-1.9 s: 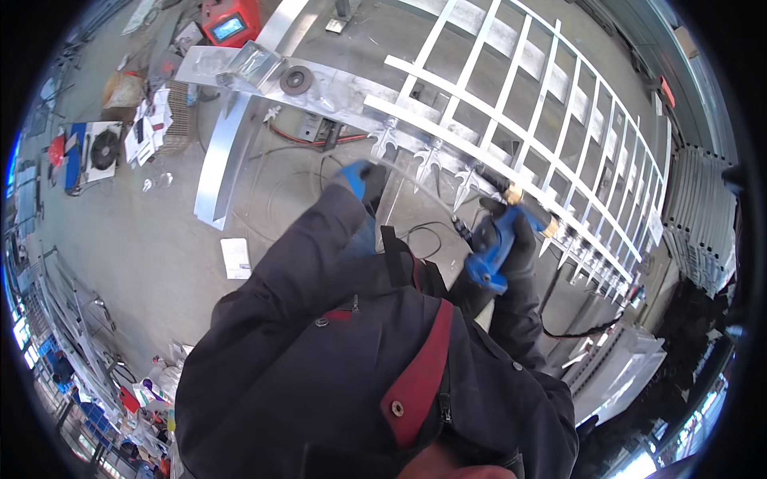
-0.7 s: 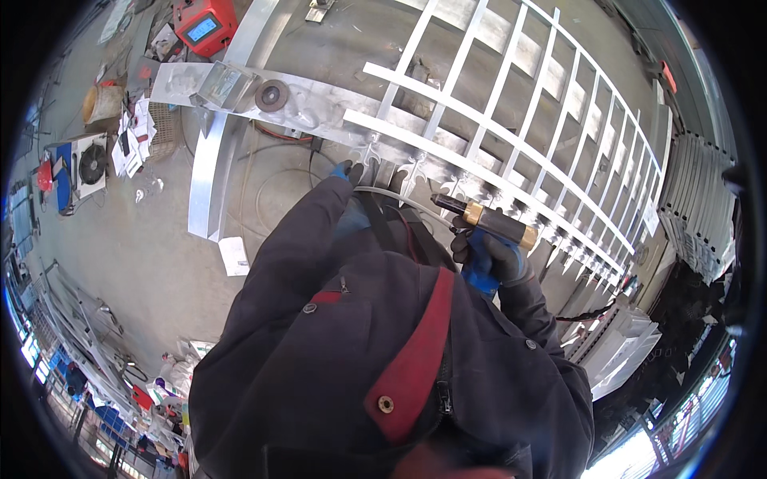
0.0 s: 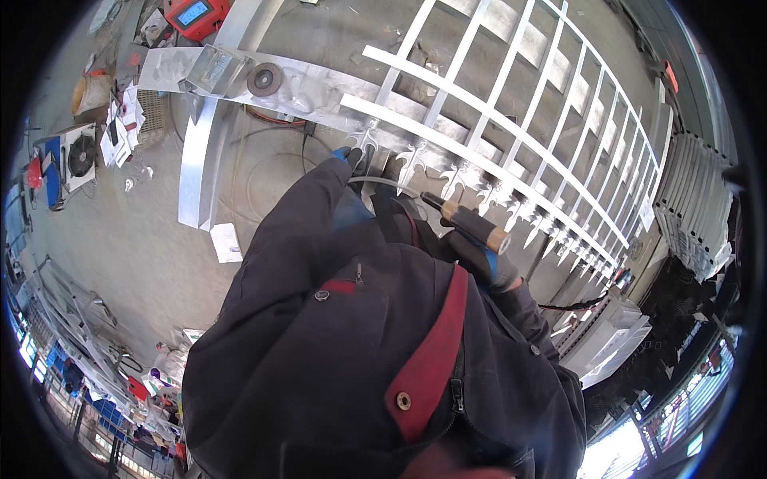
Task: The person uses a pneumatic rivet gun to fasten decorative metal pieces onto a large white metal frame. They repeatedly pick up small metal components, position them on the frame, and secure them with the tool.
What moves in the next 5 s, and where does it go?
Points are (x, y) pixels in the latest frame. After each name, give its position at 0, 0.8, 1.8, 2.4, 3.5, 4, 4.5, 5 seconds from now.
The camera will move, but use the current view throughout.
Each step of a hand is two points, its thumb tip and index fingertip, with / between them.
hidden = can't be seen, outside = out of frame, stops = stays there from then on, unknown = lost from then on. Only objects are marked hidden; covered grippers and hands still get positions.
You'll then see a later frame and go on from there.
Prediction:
blue and gold pneumatic rivet gun: (472, 226) (424, 149) (415, 131) (410, 124) (400, 129) (402, 123) (395, 120) (390, 117)
left hand: (360, 150)/(359, 157) (367, 149)/(364, 151) (382, 127)/(382, 117) (382, 124)/(381, 116) (378, 121)/(379, 112) (352, 154)/(352, 156) (371, 154)/(374, 160) (375, 162)/(375, 164)
right hand: (454, 240)/(450, 215) (400, 160)/(400, 159) (397, 143)/(396, 145) (392, 134)/(393, 135) (383, 142)/(393, 138) (384, 137)/(394, 136) (377, 135)/(386, 139) (370, 132)/(376, 135)

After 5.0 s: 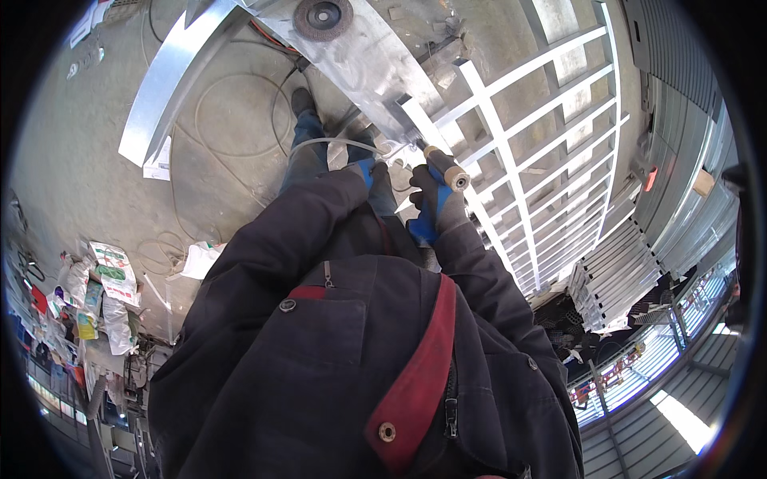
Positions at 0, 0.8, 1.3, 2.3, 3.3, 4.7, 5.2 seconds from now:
blue and gold pneumatic rivet gun: (443, 169) (443, 171) (442, 170) (410, 216) (414, 236) (473, 293) (469, 291)
square metal box of rivets: hidden hidden outside outside outside (521, 228) (515, 227)
left hand: (380, 168)/(375, 166) (383, 169)/(377, 168) (379, 169)/(374, 168) (378, 148)/(390, 163) outside (506, 207)/(503, 191) (500, 213)/(492, 198)
right hand: (416, 172)/(417, 174) (415, 172)/(417, 177) (414, 171)/(418, 175) (400, 230)/(401, 210) (401, 245)/(403, 221) (465, 297)/(462, 284) (461, 296)/(462, 279)

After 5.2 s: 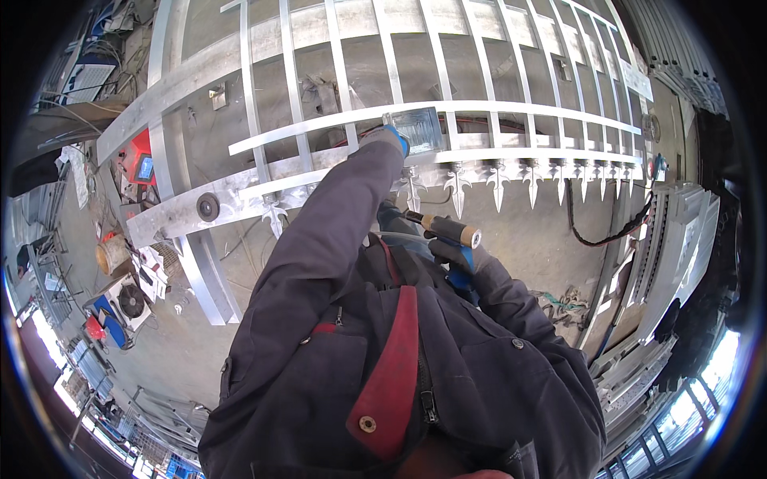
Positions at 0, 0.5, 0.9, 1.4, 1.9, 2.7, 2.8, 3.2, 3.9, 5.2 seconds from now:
blue and gold pneumatic rivet gun: (448, 232) (452, 228) (458, 220) (402, 209) (355, 198) (350, 190) (350, 189) (348, 192) stops
square metal box of rivets: (415, 132) (429, 128) stops
left hand: (402, 142)/(390, 141) (429, 145)/(419, 143) (434, 146)/(427, 150) (318, 215)/(311, 210) (329, 192)/(324, 180) (334, 190)/(332, 178) stops
right hand: (433, 247)/(427, 231) (436, 244)/(431, 229) (444, 235)/(438, 218) (390, 226)/(386, 209) (341, 215)/(346, 208) (337, 208)/(343, 203) (339, 209)/(344, 202) (337, 212)/(342, 203) (331, 208)/(340, 205) (329, 203)/(339, 204)

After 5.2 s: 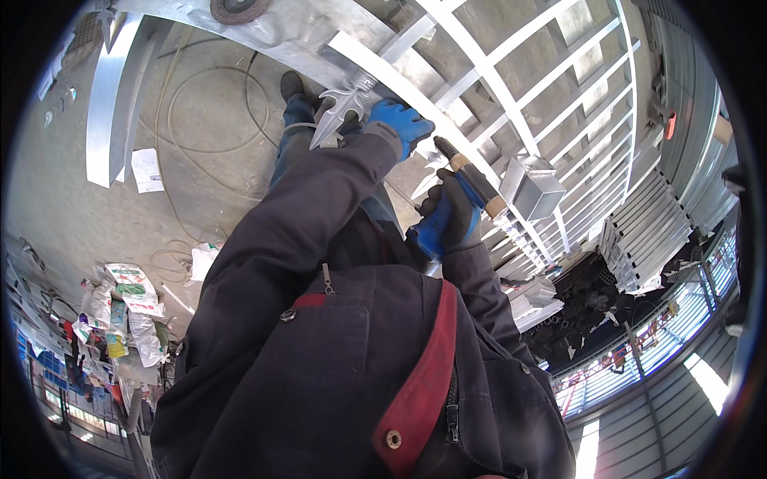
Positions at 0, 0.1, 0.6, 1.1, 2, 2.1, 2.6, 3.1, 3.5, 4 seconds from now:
blue and gold pneumatic rivet gun: (473, 186) (474, 185) (470, 183) (467, 184) (466, 183) (467, 183) (464, 183) (474, 181) (469, 174) (459, 161)
left hand: (423, 135)/(429, 130) (423, 135)/(429, 129) (423, 134)/(428, 130) (418, 134)/(431, 130) (419, 135)/(432, 130) (422, 135)/(434, 130) (426, 135)/(433, 129) (424, 135)/(434, 132) (427, 134)/(435, 127) (387, 160)/(385, 163)
right hand: (448, 180)/(438, 176) (448, 179)/(437, 174) (445, 178)/(436, 173) (441, 181)/(434, 175) (437, 182)/(435, 175) (437, 182)/(436, 173) (431, 186)/(434, 174) (446, 178)/(442, 174) (437, 175)/(439, 171) (429, 161)/(429, 162)

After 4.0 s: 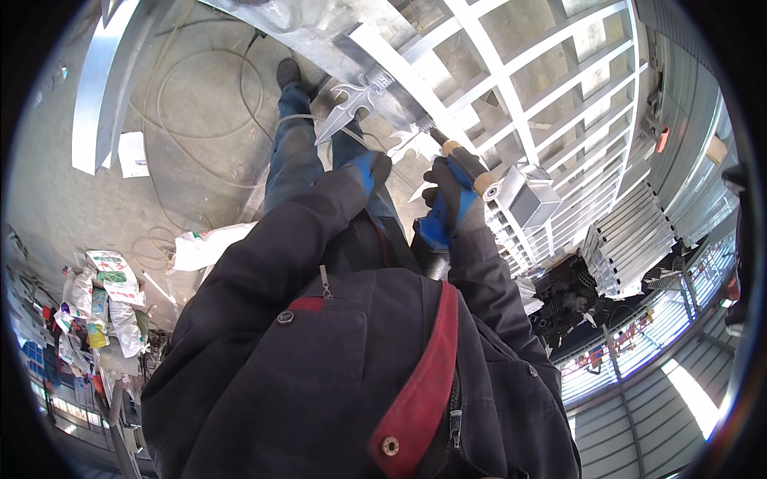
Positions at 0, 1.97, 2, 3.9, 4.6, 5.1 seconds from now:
blue and gold pneumatic rivet gun: (466, 168) (458, 163) (459, 163) (472, 266) (527, 280) (527, 270)
left hand: (389, 159)/(386, 162) (394, 154)/(390, 167) (394, 153)/(390, 167) (442, 190)/(435, 186) (561, 187)/(554, 187) (469, 217)/(457, 205)
right hand: (437, 165)/(435, 165) (424, 163)/(427, 166) (425, 163)/(428, 167) (456, 276)/(467, 251) (521, 284)/(514, 275) (520, 277)/(511, 266)

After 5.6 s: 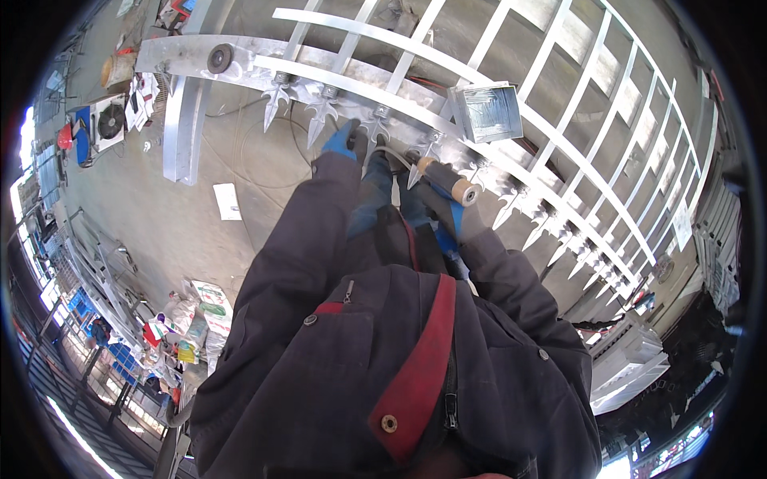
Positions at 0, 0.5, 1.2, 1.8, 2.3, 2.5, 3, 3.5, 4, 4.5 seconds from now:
blue and gold pneumatic rivet gun: (445, 181) (416, 171) (417, 146) (414, 132) (411, 123) stops
left hand: (366, 137)/(359, 125) (384, 126)/(385, 110) (398, 124)/(402, 115) (400, 123)/(404, 112) (369, 153)/(369, 147) (388, 151)/(395, 158) (383, 148)/(387, 161) (394, 150)/(399, 161) (397, 150)/(401, 160) (391, 149)/(394, 160)
right hand: (422, 192)/(422, 185) (392, 177)/(391, 184) (390, 150)/(394, 150) (385, 142)/(397, 147) (385, 134)/(393, 139) (385, 134)/(395, 139) (386, 138)/(397, 136) (387, 135)/(396, 136) (384, 132)/(393, 135) (387, 136)/(397, 140)

